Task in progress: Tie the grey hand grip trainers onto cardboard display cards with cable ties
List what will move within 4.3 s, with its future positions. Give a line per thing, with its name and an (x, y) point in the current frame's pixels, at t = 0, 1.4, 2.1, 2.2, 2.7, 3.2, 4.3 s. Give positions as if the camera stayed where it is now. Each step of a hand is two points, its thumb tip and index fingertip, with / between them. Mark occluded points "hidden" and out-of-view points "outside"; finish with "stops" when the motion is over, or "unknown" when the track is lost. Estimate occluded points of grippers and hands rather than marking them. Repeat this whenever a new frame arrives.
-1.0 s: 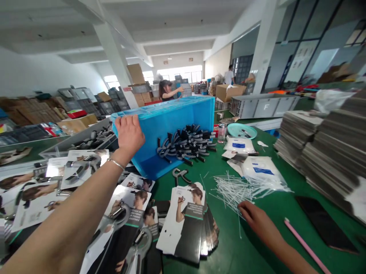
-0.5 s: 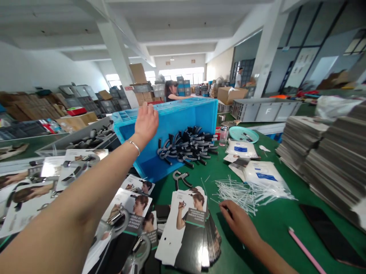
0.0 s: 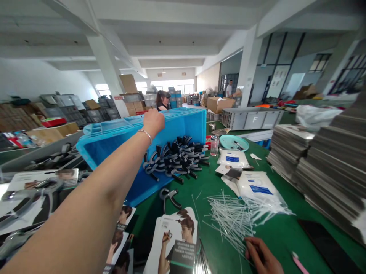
blue plastic crate: (150, 148) (162, 156) stops
printed cardboard display card: (173, 250) (173, 250) outside outside outside outside outside
right hand: (247, 244)/(244, 241) (242, 251)/(243, 252) (238, 246)/(239, 248) (241, 252)/(236, 247) (229, 244)/(230, 245) outside outside

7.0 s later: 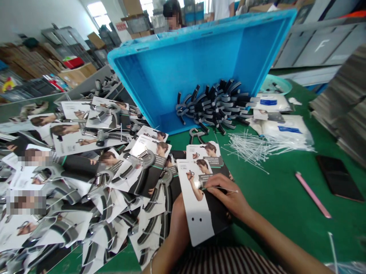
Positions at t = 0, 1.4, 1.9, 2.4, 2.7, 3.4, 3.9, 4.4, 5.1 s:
printed cardboard display card: (203, 199) (197, 204) (202, 212) (193, 208) (193, 201) (192, 193) (194, 198) (225, 177) (224, 179)
white cable tie: (223, 189) (204, 190) (205, 192) (201, 195) (199, 191) (199, 190) (199, 190) (203, 182) (211, 169)
left hand: (199, 199)/(201, 191) (199, 212)/(204, 209) (199, 223)/(209, 221) (206, 212)/(207, 212) (189, 226)/(198, 216) (192, 214)/(197, 205) (191, 215)/(202, 206) (218, 179)/(225, 172) (203, 166)/(210, 161)
right hand: (210, 188)/(207, 188) (207, 189)/(204, 187) (207, 188)/(204, 189) (206, 195)/(202, 196) (205, 192)/(202, 192) (206, 192)/(202, 191) (206, 191)/(202, 190) (228, 183)/(225, 175) (227, 180)/(223, 172)

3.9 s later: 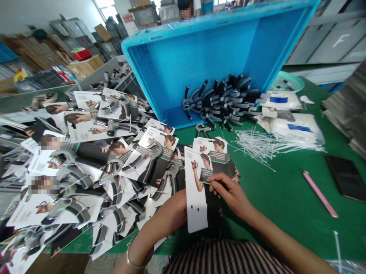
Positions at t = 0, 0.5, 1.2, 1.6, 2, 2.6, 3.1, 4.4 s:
printed cardboard display card: (202, 189) (232, 170) (232, 172) (232, 172) (231, 172) (196, 175) (198, 185) (211, 185)
white cable tie: (206, 182) (211, 174) (219, 162) (228, 171) (219, 172) (199, 169) (200, 179) (210, 176)
left hand: (199, 204)/(209, 197) (227, 172)/(233, 165) (212, 158)/(218, 153) (227, 163)/(233, 163) (220, 175)/(223, 175) (195, 182)/(199, 179) (195, 188)/(198, 189) unknown
right hand: (214, 183)/(209, 182) (236, 176)/(232, 170) (234, 173)/(230, 166) (234, 172)/(230, 168) (231, 174)/(226, 166) (206, 172)/(201, 171) (204, 177)/(201, 180) (215, 174)/(211, 174)

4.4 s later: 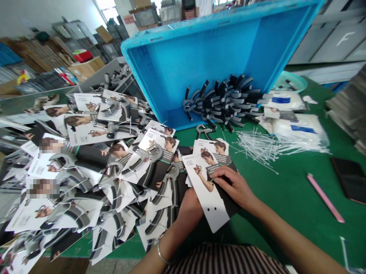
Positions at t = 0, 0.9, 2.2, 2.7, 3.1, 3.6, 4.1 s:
printed cardboard display card: (212, 189) (215, 196) (203, 180) (204, 179) (212, 177) (211, 175) (213, 173)
white cable tie: (210, 180) (218, 183) (209, 182) (211, 178) (214, 180) (214, 180) (214, 177)
white cable tie: hidden hidden hidden hidden hidden (259, 164) (249, 167)
right hand: (216, 178)/(212, 178) (224, 180)/(222, 180) (211, 182)/(209, 183) (219, 175)/(214, 179) (264, 164)/(266, 161) (262, 163)/(264, 164) (255, 179)/(255, 179)

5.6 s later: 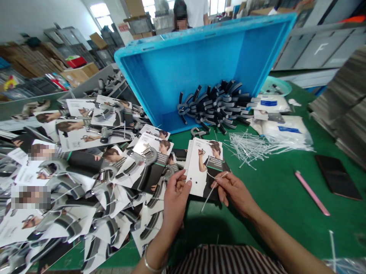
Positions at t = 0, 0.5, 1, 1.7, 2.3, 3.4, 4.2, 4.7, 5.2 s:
printed cardboard display card: (207, 172) (206, 173) (216, 190) (214, 180) (224, 199) (223, 196) (240, 230) (244, 226) (242, 226)
white cable tie: (208, 196) (208, 199) (220, 203) (225, 190) (231, 202) hidden (246, 208) (239, 194) (238, 194)
white cable tie: (222, 177) (223, 178) (227, 173) (226, 164) (242, 169) (232, 186) (225, 182) (222, 178) (221, 178)
left hand: (189, 182)/(184, 172) (193, 185)/(189, 174) (193, 178)/(195, 180) (196, 172)/(194, 174) (205, 181)/(205, 183) (202, 179)/(203, 178) (211, 197)/(212, 203) (213, 204)/(215, 209) (211, 200)/(217, 203)
right hand: (218, 178)/(217, 182) (223, 179)/(217, 180) (228, 178)/(220, 176) (227, 166)/(220, 168) (235, 172)/(231, 166) (228, 188)/(222, 183) (223, 186)/(220, 189) (218, 181)/(218, 185) (217, 182)/(217, 187)

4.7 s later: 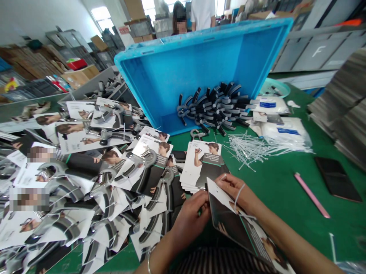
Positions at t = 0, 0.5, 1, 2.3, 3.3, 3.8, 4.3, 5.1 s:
printed cardboard display card: (243, 228) (241, 228) (241, 231) (236, 227) (240, 233) (236, 239) (236, 238) (237, 233)
white cable tie: (238, 196) (237, 196) (236, 198) (233, 199) (236, 210) (236, 216) (231, 215) hidden
white cable tie: (222, 180) (221, 180) (219, 180) (217, 177) (222, 185) (219, 190) (218, 190) (220, 188)
left hand: (212, 206)/(214, 211) (210, 202)/(216, 205) (214, 197)/(218, 200) (209, 196)/(207, 197) (216, 201)/(222, 200) (215, 207)/(220, 212) (213, 205)/(218, 206) (211, 202)/(215, 199)
right hand: (217, 182)/(218, 186) (216, 184)/(216, 189) (217, 186)/(218, 189) (215, 183)/(215, 186) (219, 188)/(218, 189) (218, 193)/(217, 194) (216, 193)/(215, 194) (219, 190)/(217, 193)

